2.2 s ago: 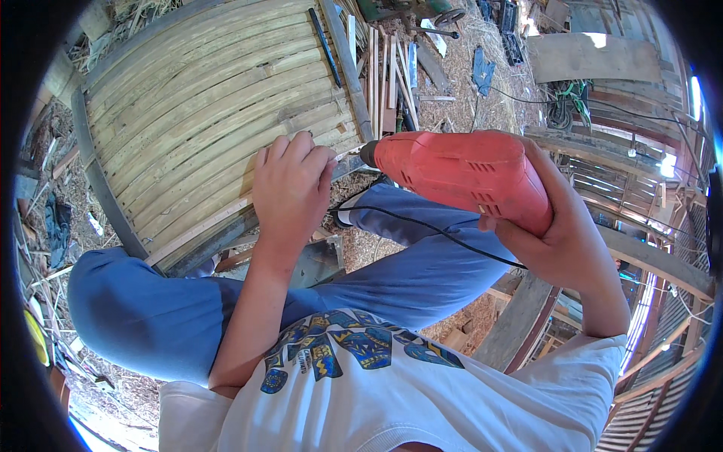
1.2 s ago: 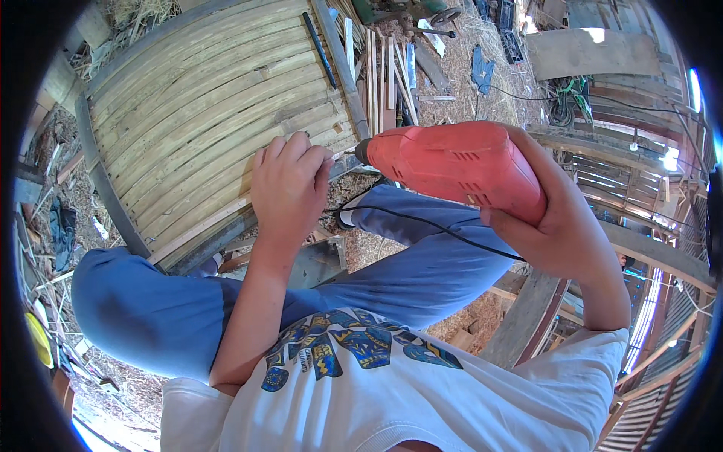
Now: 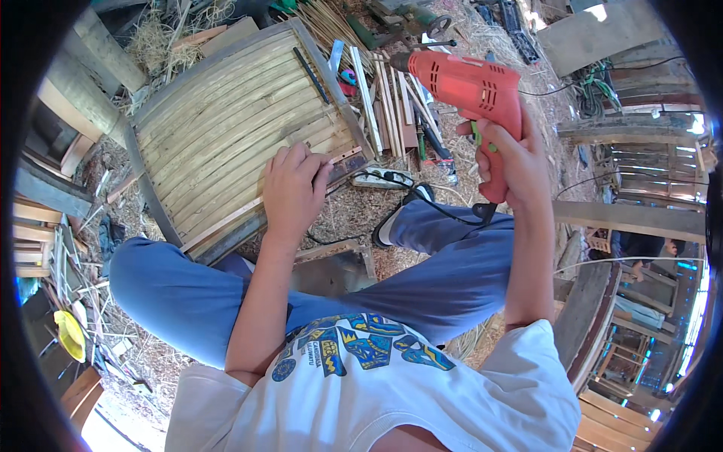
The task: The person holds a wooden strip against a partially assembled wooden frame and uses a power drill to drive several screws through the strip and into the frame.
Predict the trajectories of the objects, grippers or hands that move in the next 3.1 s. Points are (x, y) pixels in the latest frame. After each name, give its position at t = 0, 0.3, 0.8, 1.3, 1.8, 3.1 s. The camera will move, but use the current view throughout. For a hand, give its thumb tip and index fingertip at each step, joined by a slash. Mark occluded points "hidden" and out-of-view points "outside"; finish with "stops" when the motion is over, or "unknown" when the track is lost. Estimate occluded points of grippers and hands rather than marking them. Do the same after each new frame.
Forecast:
red corded power drill: (472, 90) (462, 106) (471, 108) (474, 114) (467, 117) (464, 126)
left hand: (328, 166)/(324, 162) (327, 167)/(324, 162) (323, 170)/(323, 162) (324, 172)/(325, 163) (328, 173)/(331, 162) (322, 170)/(338, 126)
right hand: (479, 118)/(486, 86) (471, 133)/(479, 100) (480, 138)/(481, 102) (481, 142)/(482, 111) (476, 146)/(477, 113) (474, 155)/(475, 123)

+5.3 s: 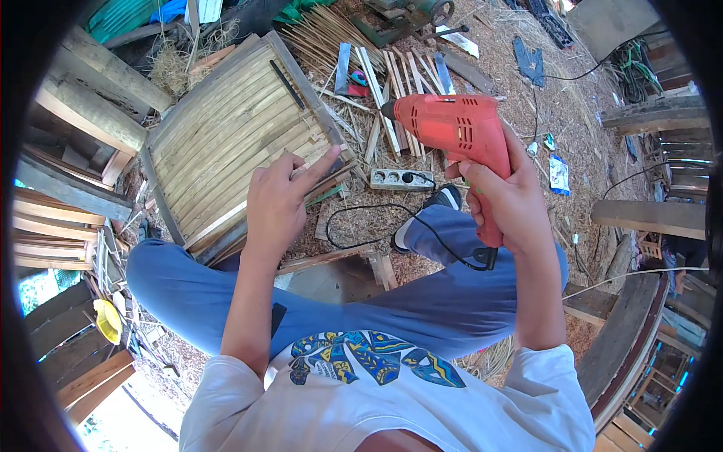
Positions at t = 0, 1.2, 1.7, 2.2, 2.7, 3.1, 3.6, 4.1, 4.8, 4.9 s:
red corded power drill: (455, 127) (443, 118) (423, 116) (422, 125) (409, 131) (430, 123) (455, 153) (443, 158) (425, 155) (422, 152)
thin pale wooden strip: (244, 208) (249, 203) (238, 211) (239, 213) (242, 210) (257, 201) (256, 200) (259, 200) (268, 198) (268, 198)
left hand: (295, 179)/(335, 146) (309, 165)/(307, 158) (299, 176)/(298, 166) (298, 176)/(298, 168) (296, 175)/(295, 168) (318, 166)/(316, 157) (320, 163)/(318, 157) (325, 161)/(319, 156) (331, 160)/(325, 154) (331, 160)/(325, 154)
right hand: (463, 162)/(475, 119) (464, 160)/(470, 110) (443, 164)/(454, 103) (441, 173)/(456, 106) (436, 186)/(446, 111) (456, 186)/(470, 110) (474, 208)/(491, 135) (471, 213)/(489, 130) (445, 202)/(473, 121) (442, 198)/(473, 118)

